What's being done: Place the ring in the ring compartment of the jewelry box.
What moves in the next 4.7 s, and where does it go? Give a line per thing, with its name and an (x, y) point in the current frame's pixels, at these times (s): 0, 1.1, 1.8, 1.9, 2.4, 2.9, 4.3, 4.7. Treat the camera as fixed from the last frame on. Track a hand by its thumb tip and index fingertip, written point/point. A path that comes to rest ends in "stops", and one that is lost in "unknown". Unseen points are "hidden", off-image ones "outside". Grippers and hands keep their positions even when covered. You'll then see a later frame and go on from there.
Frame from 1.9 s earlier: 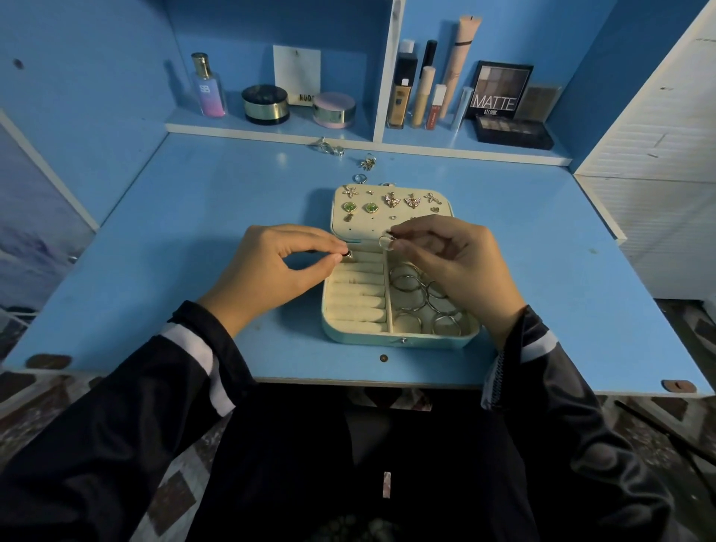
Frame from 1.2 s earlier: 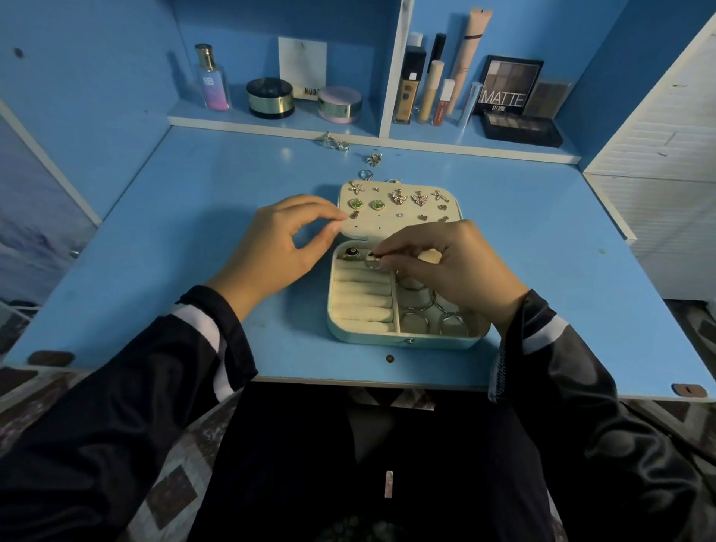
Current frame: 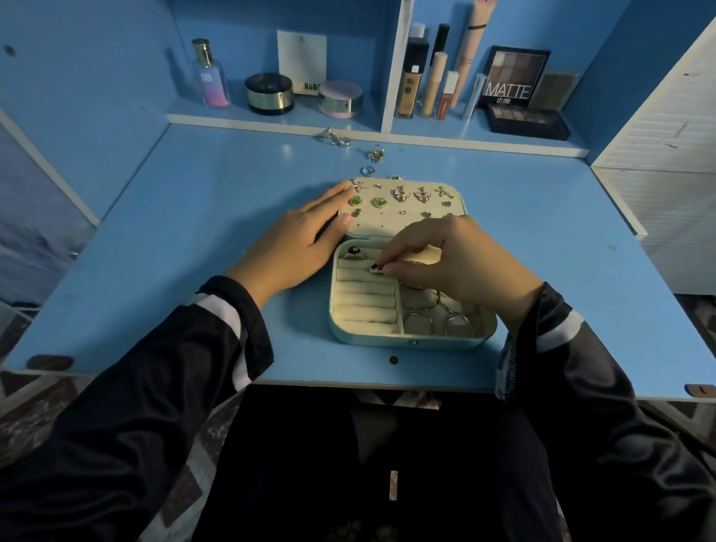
silver butterfly ring: (328, 135) (328, 135) (333, 134) (335, 136) (342, 142) (341, 142) (346, 235) (352, 255)
silver spider ring: (375, 154) (375, 154) (379, 150) (382, 151) (395, 152) (400, 148) (433, 221) (433, 229)
left hand: (346, 215)/(352, 186) (327, 154)/(330, 143) (331, 131)/(325, 130) (331, 133)/(328, 133) (340, 140)/(334, 134) (337, 138)/(335, 139) (349, 248)/(349, 228) (355, 269)/(357, 246)
right hand: (386, 269)/(378, 261) (411, 166)/(405, 159) (388, 153)/(381, 144) (390, 152)/(383, 147) (395, 158)/(400, 149) (396, 159)/(391, 140) (438, 229)/(436, 218) (439, 239)/(437, 225)

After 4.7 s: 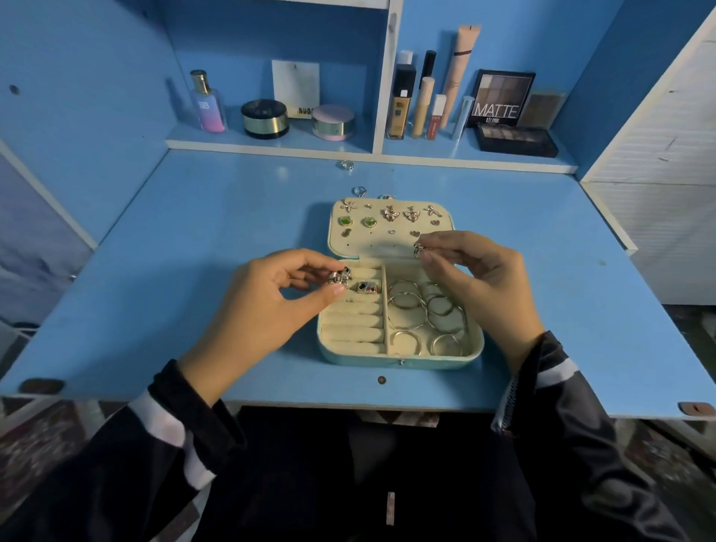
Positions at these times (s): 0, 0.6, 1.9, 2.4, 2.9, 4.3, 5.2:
silver butterfly ring: (339, 276) (340, 291) (347, 295) stops
silver spider ring: (420, 249) (418, 248) (417, 250) (389, 270) (363, 303) (364, 313) (367, 313)
left hand: (342, 289)/(344, 267) (345, 300)/(349, 279) (344, 293)/(350, 281) (327, 260)/(334, 245) (327, 259)/(331, 227) (327, 261)/(332, 228) (315, 193)/(324, 184)
right hand: (426, 259)/(423, 245) (424, 259)/(423, 243) (422, 259)/(422, 241) (403, 278)/(395, 263) (377, 309)/(369, 291) (371, 318)/(363, 300) (415, 198)/(406, 189)

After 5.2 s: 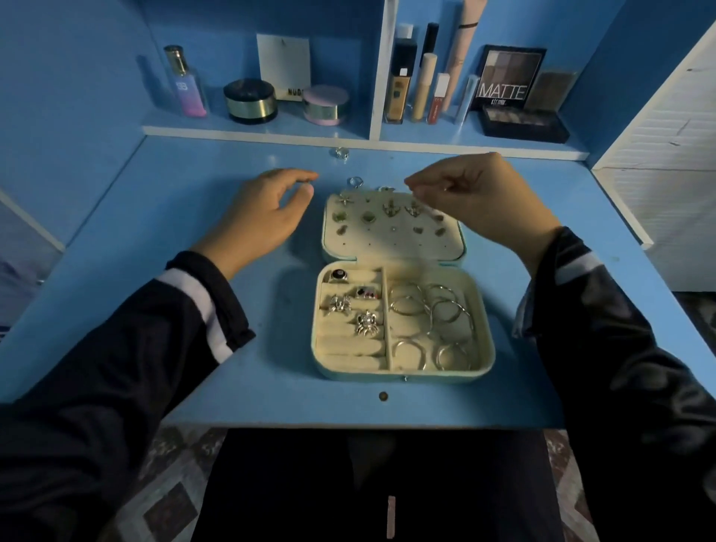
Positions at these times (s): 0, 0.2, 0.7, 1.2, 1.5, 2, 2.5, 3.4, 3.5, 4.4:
small ornate silver ring: (340, 152) (340, 152) (343, 154) (339, 158) (339, 155) (335, 162) (337, 161) (329, 166) (328, 174) (333, 294)
thin silver ring: (355, 182) (355, 182) (358, 177) (365, 176) (371, 167) (376, 162) (375, 162) (401, 155) (407, 160) (429, 254)
left hand: (307, 186)/(317, 176) (318, 170)/(323, 159) (338, 161)/(342, 151) (332, 160)/(334, 160) (331, 151)/(332, 153) (330, 150)/(335, 153) (333, 154)/(337, 149) (321, 168)/(327, 161) (320, 174)/(326, 165) (325, 297)/(331, 285)
right hand: (418, 192)/(408, 182) (401, 168)/(393, 158) (369, 182)/(356, 170) (373, 180)/(366, 179) (375, 168)/(372, 171) (387, 163)/(381, 162) (385, 165)/(377, 159) (410, 156)/(408, 153) (417, 163)/(414, 159) (435, 254)/(436, 248)

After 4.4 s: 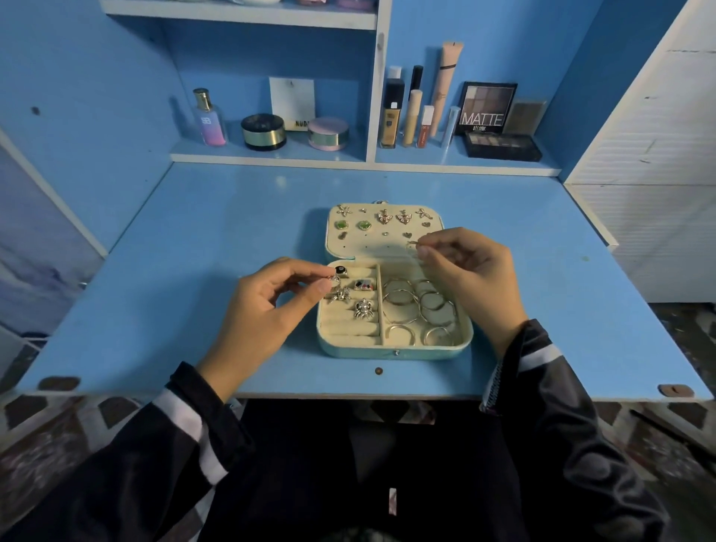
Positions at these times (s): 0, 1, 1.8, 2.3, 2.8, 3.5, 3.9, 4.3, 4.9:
small ornate silver ring: (335, 280) (341, 313) (342, 315) (342, 315) (341, 320) stops
thin silver ring: (413, 247) (415, 241) (412, 246) (405, 250) (391, 270) (380, 316) (379, 328) (373, 328) (369, 329)
left hand: (328, 284)/(333, 275) (338, 312)/(344, 304) (336, 315)/(345, 310) (336, 312)/(346, 308) (337, 314)/(342, 316) (334, 282)/(339, 258) (330, 276)/(337, 241) stops
right hand: (420, 251)/(420, 245) (420, 252)/(419, 247) (413, 257)/(413, 247) (403, 259)/(402, 249) (394, 281)/(393, 272) (377, 319)/(372, 312) (373, 330)/(370, 321) (371, 332)/(366, 324) (371, 334)/(364, 328)

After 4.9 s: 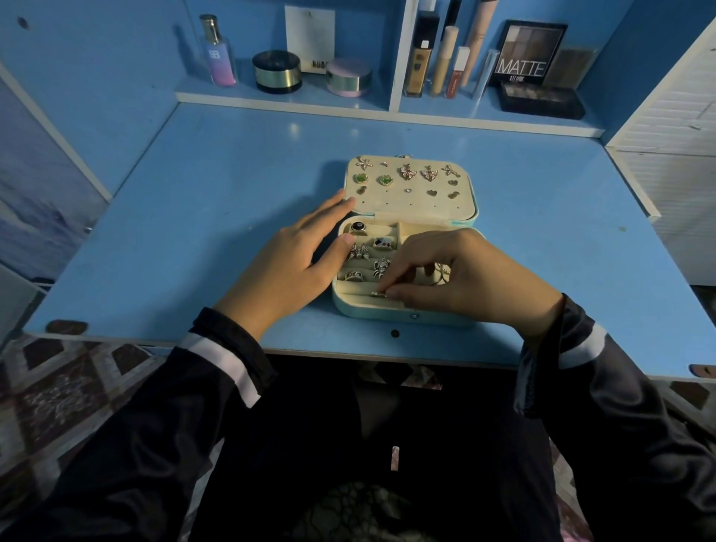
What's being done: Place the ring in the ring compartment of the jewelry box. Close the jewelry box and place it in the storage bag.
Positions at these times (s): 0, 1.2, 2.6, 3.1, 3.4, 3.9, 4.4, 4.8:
mint green jewelry box: (411, 241) (411, 241) (413, 195) (411, 180) (412, 175) (415, 165) (419, 181) (422, 195)
left hand: (348, 234)/(356, 195) (345, 207)/(354, 180) (350, 111)/(361, 80) (354, 100)/(359, 74) (354, 90)/(360, 62) (356, 71)/(359, 49) (359, 123)/(369, 97) (355, 176)/(368, 143)
right hand: (390, 295)/(383, 288) (465, 200)/(465, 185) (469, 124)/(471, 97) (465, 115)/(468, 94) (471, 108)/(472, 83) (497, 84)/(493, 69) (488, 143)/(495, 109) (477, 200)/(486, 154)

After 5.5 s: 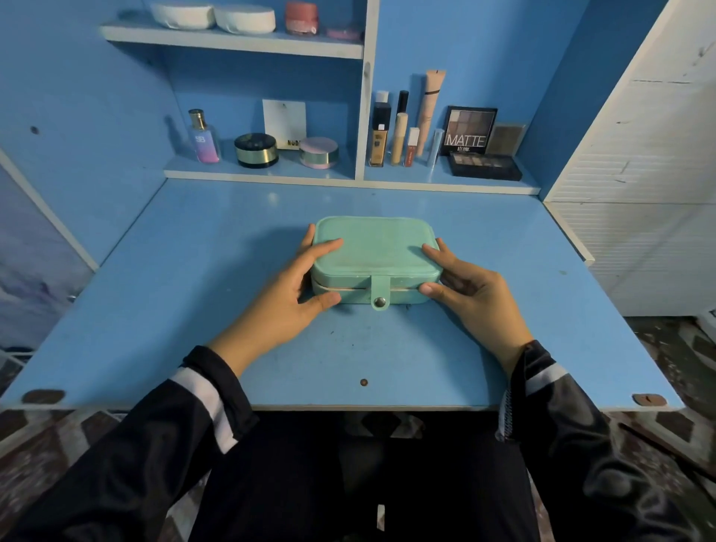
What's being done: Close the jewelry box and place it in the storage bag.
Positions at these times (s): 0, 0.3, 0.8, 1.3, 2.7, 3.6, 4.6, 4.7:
mint green jewelry box: (375, 260) (373, 234) (374, 219) (374, 220) (372, 219) (390, 217) (478, 205) (479, 205)
left hand: (336, 297)/(345, 244) (337, 266)/(346, 216) (338, 251)/(341, 205) (339, 253)/(341, 210) (337, 221)/(337, 196) (361, 216)/(342, 198) (456, 198)/(434, 180) (457, 197)/(434, 178)
right hand: (421, 290)/(420, 248) (415, 261)/(416, 224) (410, 248)/(414, 209) (409, 249)/(413, 213) (369, 248)/(372, 211) (422, 211)/(439, 193) (511, 198)/(520, 185) (513, 195)/(521, 184)

